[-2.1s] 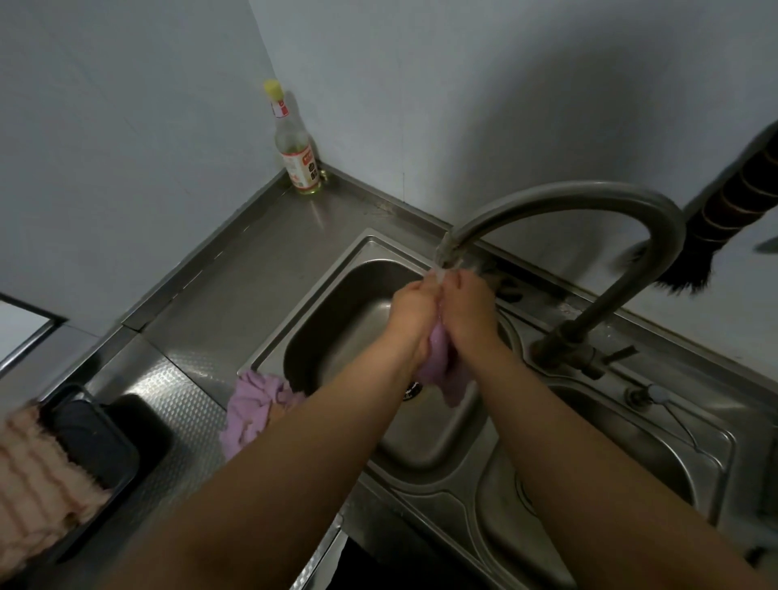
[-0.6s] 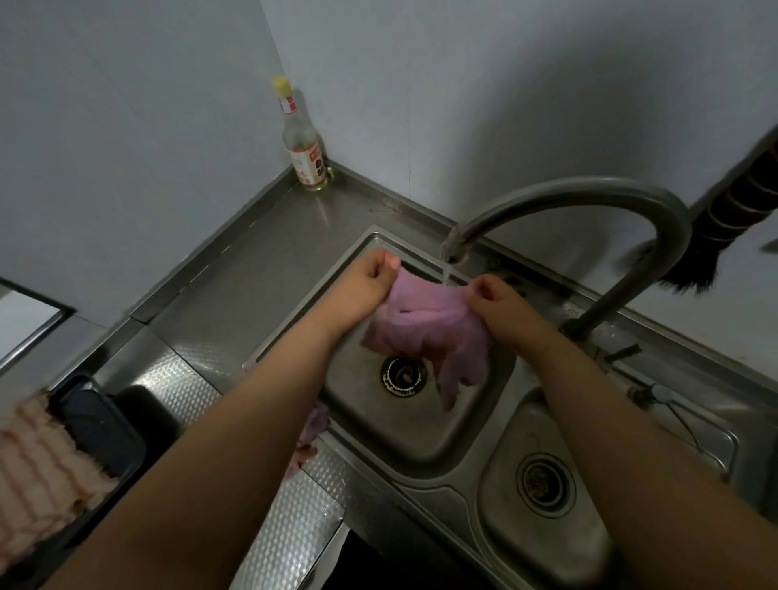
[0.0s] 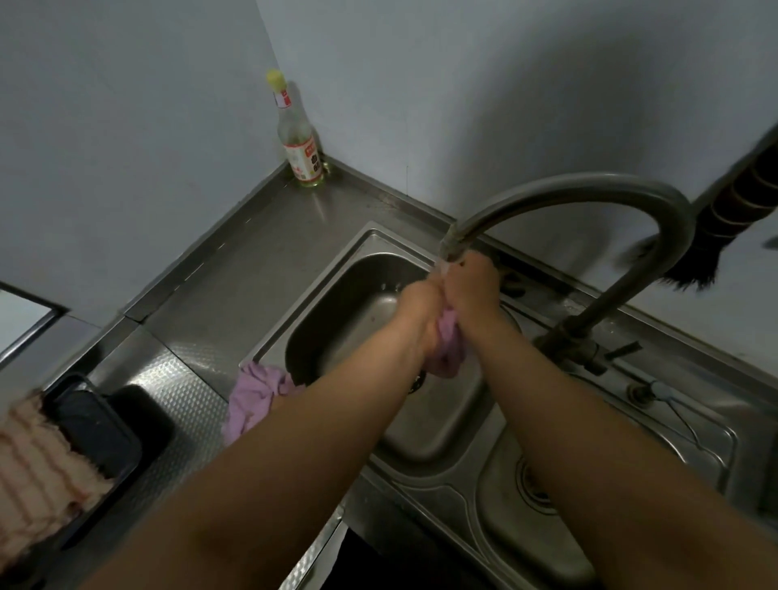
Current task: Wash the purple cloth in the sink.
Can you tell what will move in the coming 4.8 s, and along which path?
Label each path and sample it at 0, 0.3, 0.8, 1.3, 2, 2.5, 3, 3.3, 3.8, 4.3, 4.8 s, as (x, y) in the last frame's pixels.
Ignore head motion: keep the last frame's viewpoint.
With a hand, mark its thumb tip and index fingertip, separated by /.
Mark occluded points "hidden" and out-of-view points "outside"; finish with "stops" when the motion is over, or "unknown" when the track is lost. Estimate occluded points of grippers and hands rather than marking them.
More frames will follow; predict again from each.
purple cloth: (447, 339) (443, 333) (443, 303) (429, 323) (433, 324) (419, 304) (412, 312) (423, 347) (424, 328) (394, 318) (411, 309)
left hand: (437, 275)/(455, 282) (446, 270)/(468, 304) (392, 285)/(397, 290) (417, 258)/(436, 278) (432, 250)/(457, 278) (415, 251)/(418, 269) (387, 258)/(404, 272) (415, 264)/(431, 271) (439, 271)/(447, 294) (394, 279)/(409, 287) (306, 250)/(337, 268)
right hand: (444, 257)/(436, 275) (449, 253)/(448, 274) (457, 285)/(455, 293) (423, 259)/(417, 292) (441, 253)/(437, 282) (418, 313)/(423, 301) (422, 271)/(413, 294) (422, 256)/(411, 288) (428, 253)/(443, 279) (431, 283)/(425, 308) (480, 249)/(472, 268)

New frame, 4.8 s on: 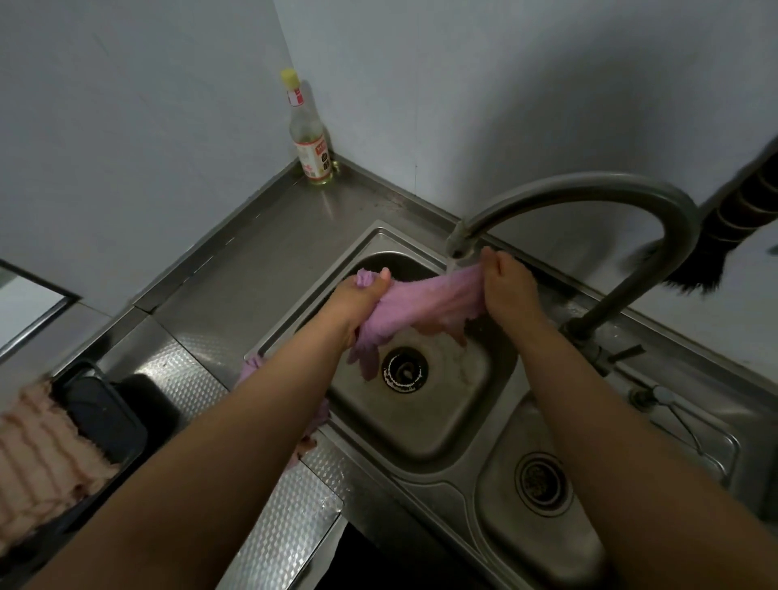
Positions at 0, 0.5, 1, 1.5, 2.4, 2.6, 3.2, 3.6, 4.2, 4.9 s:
purple cloth: (416, 305) (422, 304) (424, 307) (442, 341) (432, 302) (438, 343) (425, 334) (419, 310) (406, 297) (450, 346)
left hand: (315, 244)/(345, 263) (411, 249)/(438, 275) (398, 231)/(402, 265) (434, 257)/(453, 266) (393, 254)/(403, 267) (429, 255)/(449, 268) (429, 249)/(450, 265) (429, 261)/(415, 280) (388, 206)/(380, 235) (452, 265)/(463, 272)
right hand: (486, 247)/(477, 267) (435, 261)/(416, 257) (456, 267)/(452, 290) (444, 250)/(437, 274) (456, 255)/(450, 275) (435, 251)/(422, 282) (431, 244)/(422, 281) (447, 248)/(441, 266) (451, 292)/(443, 300) (458, 252)/(447, 273)

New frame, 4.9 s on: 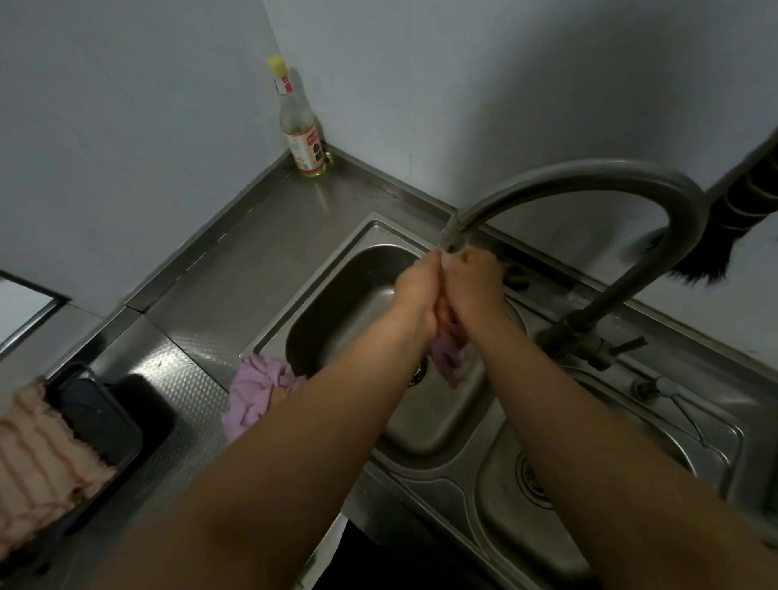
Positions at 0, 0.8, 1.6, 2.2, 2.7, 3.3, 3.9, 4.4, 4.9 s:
purple cloth: (446, 342) (423, 329) (441, 340) (426, 316) (420, 314) (426, 315) (434, 343) (424, 310) (429, 318)
left hand: (447, 259)/(459, 266) (433, 268)/(445, 281) (441, 259)/(457, 274) (412, 255)/(430, 262) (383, 299)/(392, 271) (404, 264)/(414, 273) (451, 274)/(465, 289) (416, 277)/(412, 295) (428, 236)/(448, 266)
right hand: (454, 245)/(442, 267) (430, 248)/(420, 280) (439, 246)/(433, 270) (446, 255)/(431, 280) (468, 256)/(456, 268) (453, 272)/(470, 300) (453, 251)/(439, 276) (456, 344)/(462, 336) (423, 238)/(426, 278)

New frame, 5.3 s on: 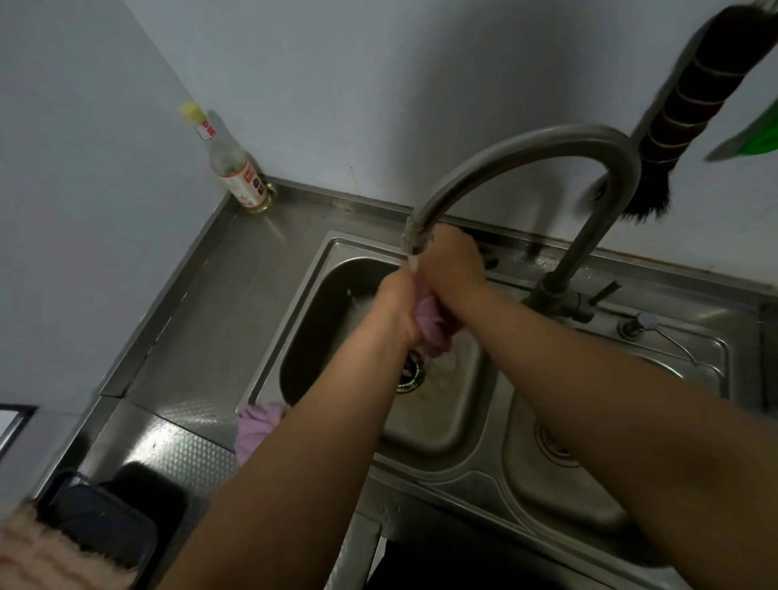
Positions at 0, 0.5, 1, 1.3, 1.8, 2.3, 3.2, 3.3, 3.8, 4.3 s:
purple cloth: (433, 324) (390, 295) (401, 303) (401, 297) (431, 326) (405, 308) (414, 291) (412, 288) (403, 300) (394, 306)
left hand: (418, 267)/(440, 278) (375, 230)/(397, 270) (397, 287)/(400, 296) (363, 251)/(391, 257) (413, 264)/(433, 278) (389, 262)/(417, 279) (376, 299)/(380, 296) (370, 289)/(384, 289) (406, 267)/(420, 285) (369, 281)/(379, 298)
right hand: (422, 235)/(421, 249) (401, 292)/(419, 309) (419, 264)/(412, 270) (387, 260)/(393, 274) (419, 247)/(413, 266) (402, 270)/(407, 289) (435, 229)/(420, 237) (435, 231)/(422, 235) (390, 273)/(382, 287) (413, 258)/(403, 271)

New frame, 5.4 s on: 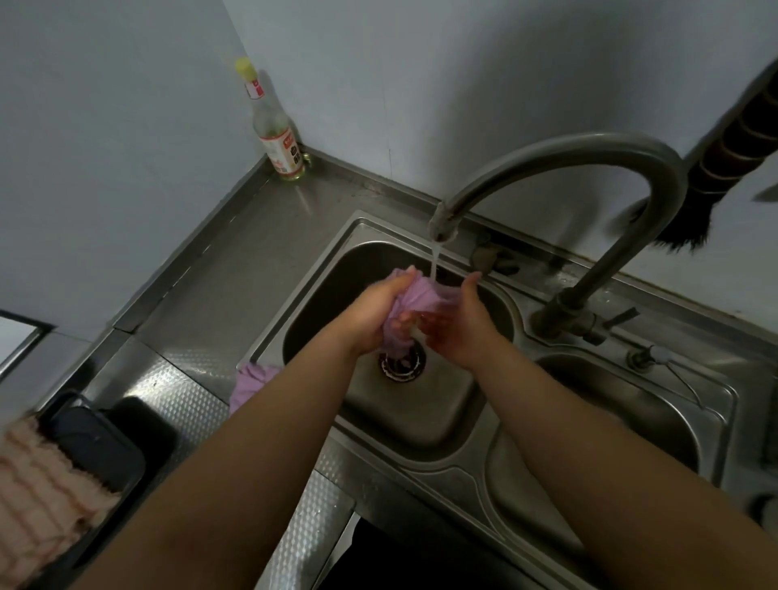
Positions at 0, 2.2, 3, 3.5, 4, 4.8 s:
purple cloth: (416, 307) (427, 324) (409, 315) (414, 324) (402, 299) (427, 303)
left hand: (423, 265)/(430, 290) (422, 269)/(439, 273) (362, 291)/(419, 315) (421, 260)/(431, 293) (375, 229)/(382, 264) (396, 288)/(421, 301)
right hand: (466, 273)/(412, 296) (425, 249)/(417, 247) (411, 292)/(401, 287) (458, 351)/(466, 311) (444, 309)/(439, 307) (450, 217)/(429, 236)

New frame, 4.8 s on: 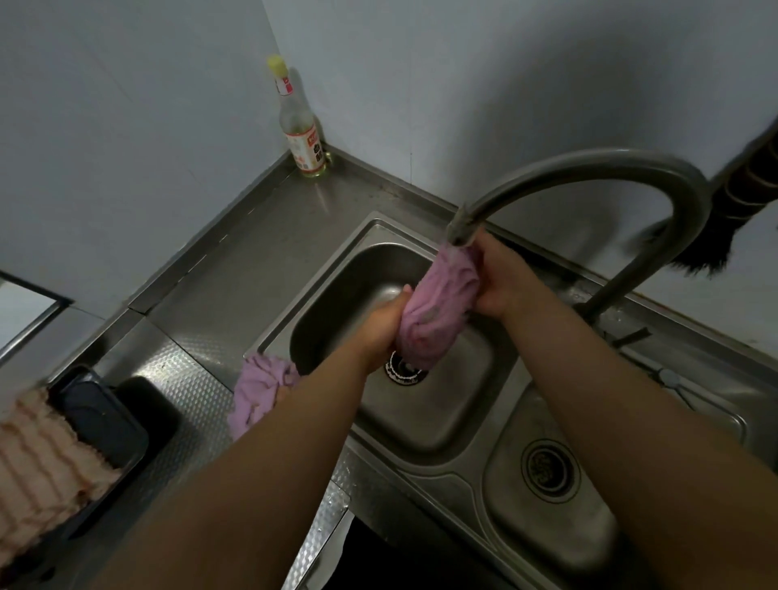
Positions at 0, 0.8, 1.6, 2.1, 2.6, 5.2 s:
purple cloth: (438, 307) (450, 315) (437, 356) (421, 293) (416, 302) (431, 305)
left hand: (409, 289)/(432, 305) (443, 295)/(453, 319) (428, 273)/(441, 303) (375, 271)/(391, 259) (385, 265)/(380, 287) (426, 316)/(425, 343)
right hand: (468, 222)/(446, 240) (449, 255)/(439, 271) (432, 250)/(423, 266) (449, 254)/(433, 278) (450, 277)/(447, 279) (457, 244)/(477, 230)

